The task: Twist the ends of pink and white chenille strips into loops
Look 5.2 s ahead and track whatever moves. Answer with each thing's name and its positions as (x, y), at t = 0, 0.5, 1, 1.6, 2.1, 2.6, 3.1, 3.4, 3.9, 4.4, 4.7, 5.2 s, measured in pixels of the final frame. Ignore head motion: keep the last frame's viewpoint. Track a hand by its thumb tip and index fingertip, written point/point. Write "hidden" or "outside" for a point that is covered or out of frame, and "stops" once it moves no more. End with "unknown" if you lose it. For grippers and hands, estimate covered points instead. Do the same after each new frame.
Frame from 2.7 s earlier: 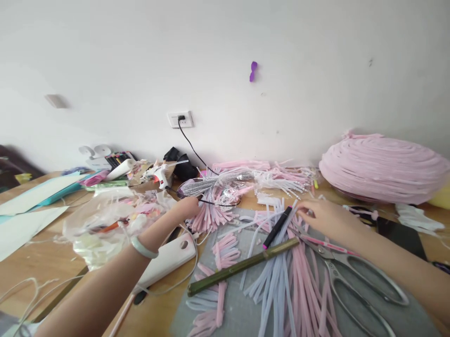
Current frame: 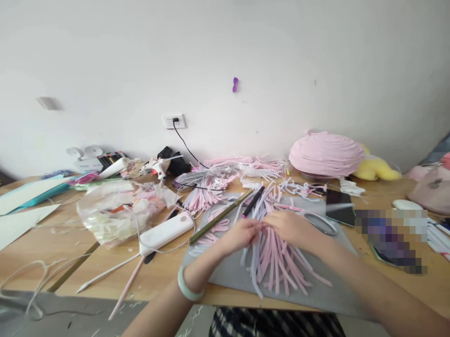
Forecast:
black marker with pink end: (253, 201) (260, 195) (274, 203) (265, 220) (275, 217) (266, 204) (273, 225) (268, 203) (273, 226) (275, 215) (279, 231) (266, 201)
white chenille strip: (263, 226) (260, 206) (259, 208) (265, 212) (261, 215) (258, 208) (263, 219) (259, 209) (264, 221) (264, 214) (272, 222) (266, 202)
left hand: (259, 223)/(262, 234) (249, 210)/(252, 204) (261, 208)/(264, 210) (266, 223)/(265, 221) (262, 215)/(262, 214) (254, 208)/(256, 203) (261, 221)/(264, 220) (254, 208)/(257, 203) (260, 222)/(263, 219) (261, 216)/(264, 214) (265, 226)/(270, 224) (251, 207)/(254, 198)
right hand: (267, 224)/(262, 228) (263, 208)/(260, 212) (260, 211)/(261, 222) (268, 214)/(268, 221) (263, 217)/(264, 223) (263, 217)/(261, 227) (267, 214)/(270, 221) (263, 219)/(262, 226) (269, 215)/(274, 222) (269, 220)/(268, 219) (275, 210)/(272, 210) (283, 197)/(282, 201)

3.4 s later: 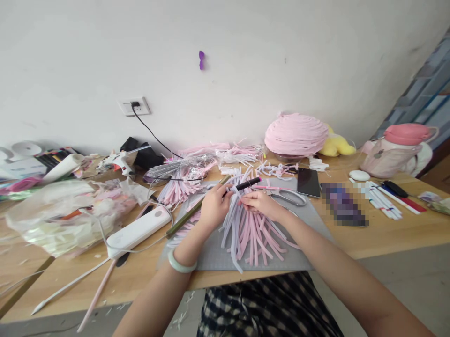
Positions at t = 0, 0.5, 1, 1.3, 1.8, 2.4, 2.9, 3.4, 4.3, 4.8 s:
black marker with pink end: (244, 185) (250, 207) (250, 196) (255, 211) (242, 184) (249, 190) (256, 198) (259, 210) (243, 184) (253, 218)
white chenille strip: (236, 192) (242, 203) (241, 197) (249, 203) (242, 185) (239, 193) (247, 201) (248, 208) (238, 191) (245, 216)
left hand: (231, 192)/(234, 187) (238, 204)/(241, 202) (237, 198)/(240, 197) (242, 207)/(247, 205) (227, 192)/(230, 182) (235, 195)/(237, 194) (245, 201)/(239, 214) (250, 215)/(245, 218) (236, 193)/(237, 190) (243, 219)/(245, 218)
right hand: (240, 201)/(239, 208) (245, 197)/(251, 203) (246, 202)/(245, 201) (251, 192)/(248, 191) (258, 178)/(257, 182) (242, 208)/(245, 208) (248, 195)/(250, 199) (251, 197)/(252, 199) (245, 196)/(244, 200) (247, 215)/(246, 217)

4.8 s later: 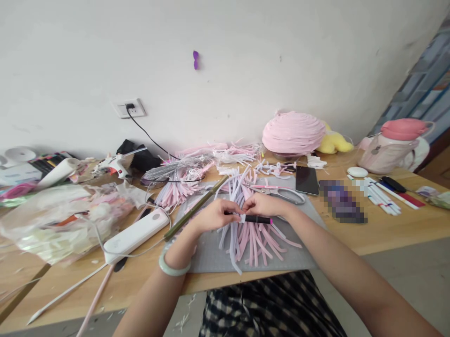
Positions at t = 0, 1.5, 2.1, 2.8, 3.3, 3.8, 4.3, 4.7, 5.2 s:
black marker with pink end: (251, 218) (237, 194) (223, 195) (226, 200) hidden hidden hidden (199, 219) (199, 219)
white chenille strip: (243, 216) (239, 193) (241, 188) (242, 192) (241, 195) (237, 198) (236, 201) (241, 198) (241, 190)
left hand: (241, 219)/(244, 218) (230, 194)/(229, 189) (229, 195)/(227, 176) (237, 203)/(241, 190) (239, 201)/(242, 194) (239, 202)/(240, 201) (238, 201)/(239, 200) (242, 201)/(240, 199) (244, 203)/(243, 202)
right hand: (246, 215)/(244, 217) (249, 194)/(245, 189) (249, 188)/(250, 185) (243, 193)/(243, 199) (241, 199)/(242, 204) (241, 201)/(241, 206) (241, 202)/(236, 198) (238, 198)/(239, 198) (240, 196)/(244, 201)

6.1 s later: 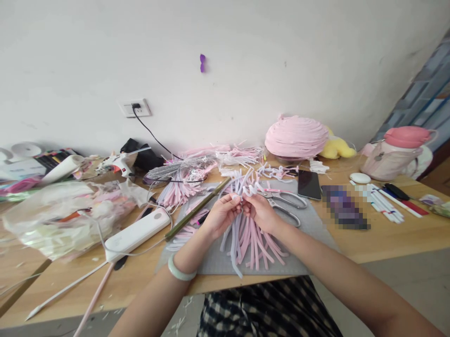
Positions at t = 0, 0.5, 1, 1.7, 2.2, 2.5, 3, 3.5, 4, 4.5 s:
white chenille strip: (247, 191) (245, 194) (240, 192) (239, 194) (239, 194) (239, 194) (239, 197) (244, 200) (241, 199) (241, 196)
left hand: (242, 198)/(240, 203) (242, 200)/(239, 200) (233, 193)/(227, 188) (236, 196)/(236, 197) (241, 198)/(238, 199) (238, 197)/(237, 197) (241, 201)/(242, 201) (244, 204)/(244, 204) (244, 203)/(241, 204) (244, 201)/(241, 201)

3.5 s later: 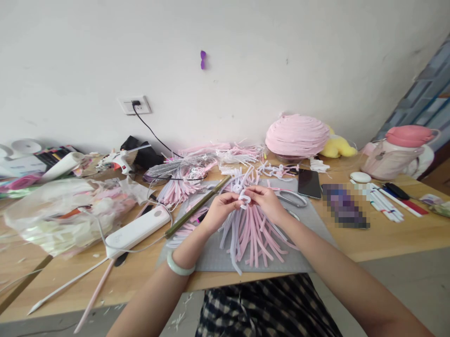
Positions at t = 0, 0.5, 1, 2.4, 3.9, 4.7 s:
right hand: (244, 192)/(243, 194) (243, 196)/(243, 195) (245, 195)/(242, 197) (243, 199)/(246, 205) (244, 194)/(243, 197) (244, 198)/(239, 191)

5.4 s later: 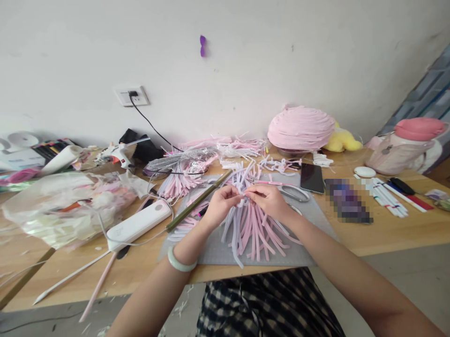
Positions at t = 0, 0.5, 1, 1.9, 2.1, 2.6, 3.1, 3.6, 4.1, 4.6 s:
left hand: (245, 197)/(239, 200) (244, 194)/(240, 193) (239, 188)/(237, 192) (243, 193)/(239, 202) (247, 201)/(244, 208) (249, 201)/(249, 204) (234, 184)/(231, 187) (238, 189)/(233, 191) (245, 194)/(244, 190) (239, 190)/(235, 188)
right hand: (247, 194)/(243, 198) (246, 192)/(244, 194) (246, 194)/(244, 196) (245, 192)/(246, 190) (245, 196)/(243, 196) (244, 198)/(246, 194) (239, 204)/(240, 197) (243, 199)/(238, 201) (244, 192)/(244, 199) (251, 186)/(254, 192)

